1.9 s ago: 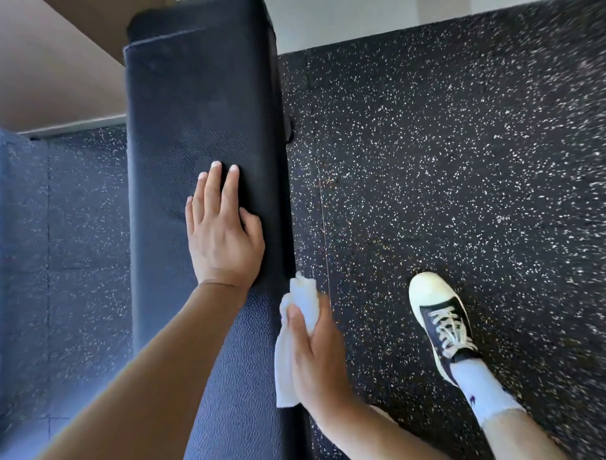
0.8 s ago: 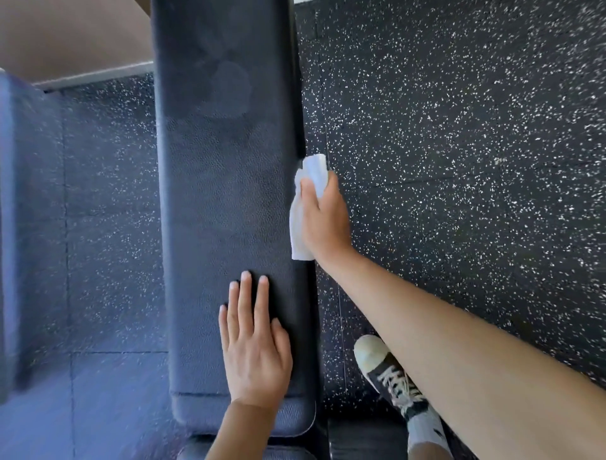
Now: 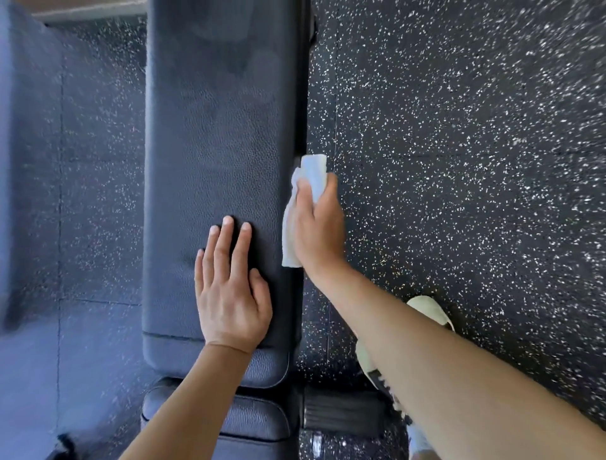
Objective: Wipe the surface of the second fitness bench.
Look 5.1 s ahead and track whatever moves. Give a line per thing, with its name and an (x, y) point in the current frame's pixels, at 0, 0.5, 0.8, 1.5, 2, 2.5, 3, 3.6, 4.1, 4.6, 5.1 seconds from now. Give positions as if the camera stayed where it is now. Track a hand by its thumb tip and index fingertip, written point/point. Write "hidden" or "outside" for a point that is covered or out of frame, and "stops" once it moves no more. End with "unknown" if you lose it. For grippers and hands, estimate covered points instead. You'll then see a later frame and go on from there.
white tissue paper: (300, 204) (299, 277) (218, 166) (187, 153) (160, 136) (127, 312) (144, 233) (147, 257) (131, 257) (150, 79) (134, 192)
left hand: (250, 270)/(240, 225) (251, 270)/(240, 226) (205, 284)/(188, 247) (207, 293)/(187, 276) (209, 292)/(191, 277) (173, 330)/(157, 322) (162, 338)/(153, 348) (155, 343)/(143, 341) (152, 272)/(155, 266) (132, 220)/(163, 219) (141, 222)/(165, 218)
right hand: (304, 178)/(307, 184) (285, 266)/(298, 258) (226, 173)/(232, 154) (187, 149)/(191, 140) (171, 134)/(159, 125) (124, 315)/(138, 296) (132, 239)/(148, 218) (139, 261)/(150, 245) (125, 261)/(139, 250) (138, 73)/(151, 66) (128, 190)/(142, 186)

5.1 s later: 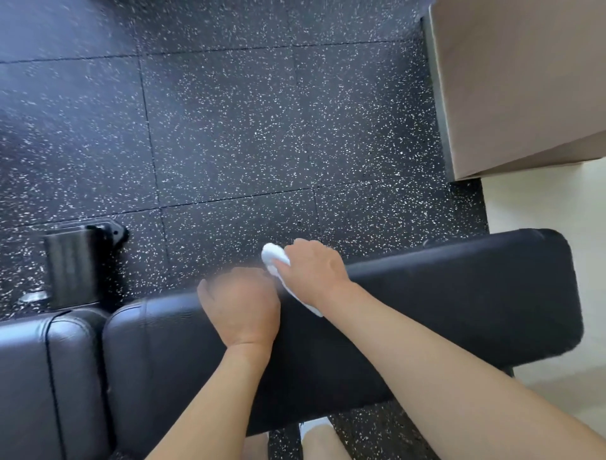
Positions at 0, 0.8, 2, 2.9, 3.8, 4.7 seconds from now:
white tissue paper: (280, 266) (333, 263) (396, 245) (415, 235) (552, 228) (579, 280)
left hand: (253, 277)/(260, 283) (267, 279)/(265, 290) (362, 259)/(360, 279) (417, 253)/(412, 269) (542, 233)/(524, 241) (548, 235)/(522, 232)
right hand: (281, 259)/(287, 273) (325, 258)/(322, 272) (398, 239)/(411, 251) (418, 234)/(431, 244) (551, 219)/(562, 237) (576, 275)/(579, 292)

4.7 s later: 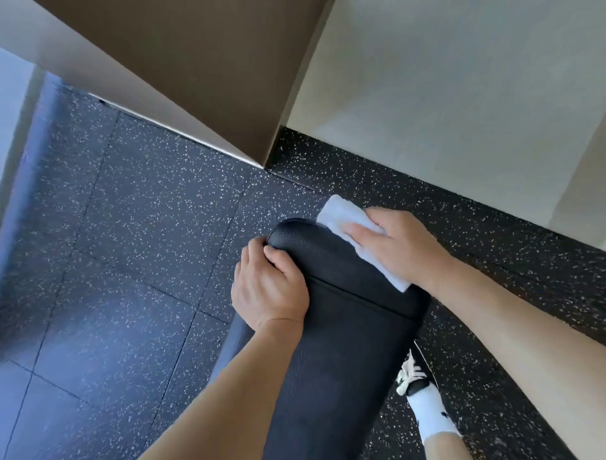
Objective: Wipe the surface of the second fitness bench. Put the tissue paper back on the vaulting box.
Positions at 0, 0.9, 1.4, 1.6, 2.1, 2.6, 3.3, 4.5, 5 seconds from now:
white tissue paper: (353, 230) (359, 232) (370, 238) (415, 263) (314, 208) (350, 239) hidden hidden hidden
right hand: (346, 228)/(364, 245) (357, 231)/(377, 249) (368, 239)/(388, 257) (414, 260)/(415, 279) (320, 213)/(339, 224) (330, 235)/(366, 246) unknown

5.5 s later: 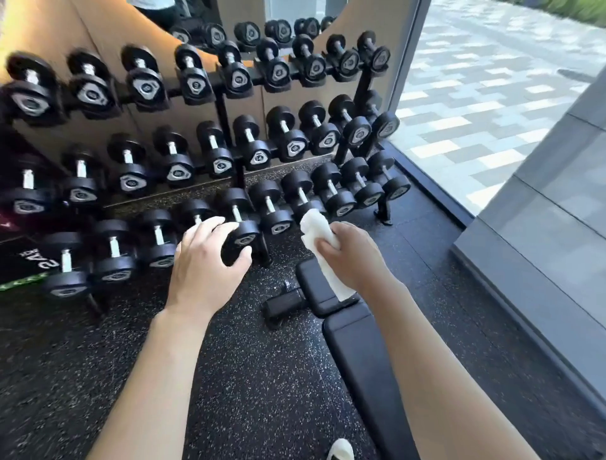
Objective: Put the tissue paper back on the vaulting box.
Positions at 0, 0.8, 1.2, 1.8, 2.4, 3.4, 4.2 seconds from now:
white tissue paper: (323, 248) outside outside outside outside outside outside
left hand: (247, 250)/(235, 227) outside outside outside outside outside outside
right hand: (323, 240)/(342, 250) outside outside outside outside outside outside

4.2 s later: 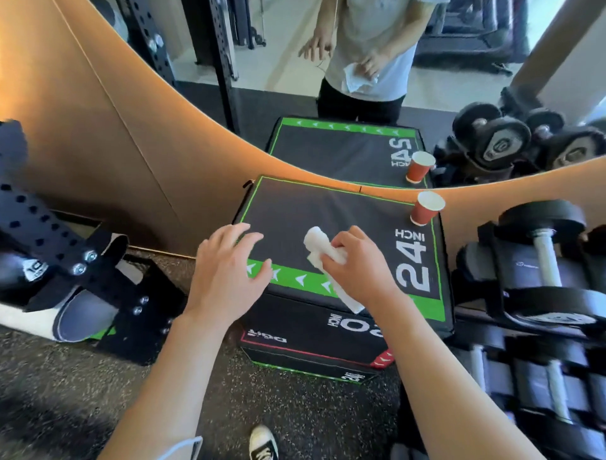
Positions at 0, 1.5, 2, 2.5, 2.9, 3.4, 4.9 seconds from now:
white tissue paper: (327, 261) (333, 248) (332, 246) (368, 253) (381, 257) (379, 253) (320, 228)
left hand: (265, 262)/(258, 239) (315, 245)/(313, 233) (322, 244)/(319, 231) (352, 246)/(355, 229) (365, 255)/(370, 246) (369, 269)/(374, 250) (308, 237)/(311, 232)
right hand: (324, 256)/(332, 252) (345, 240)/(350, 241) (343, 243)/(347, 245) (387, 255)/(393, 253) (407, 258)/(409, 254) (383, 267)/(385, 254) (328, 242)/(331, 233)

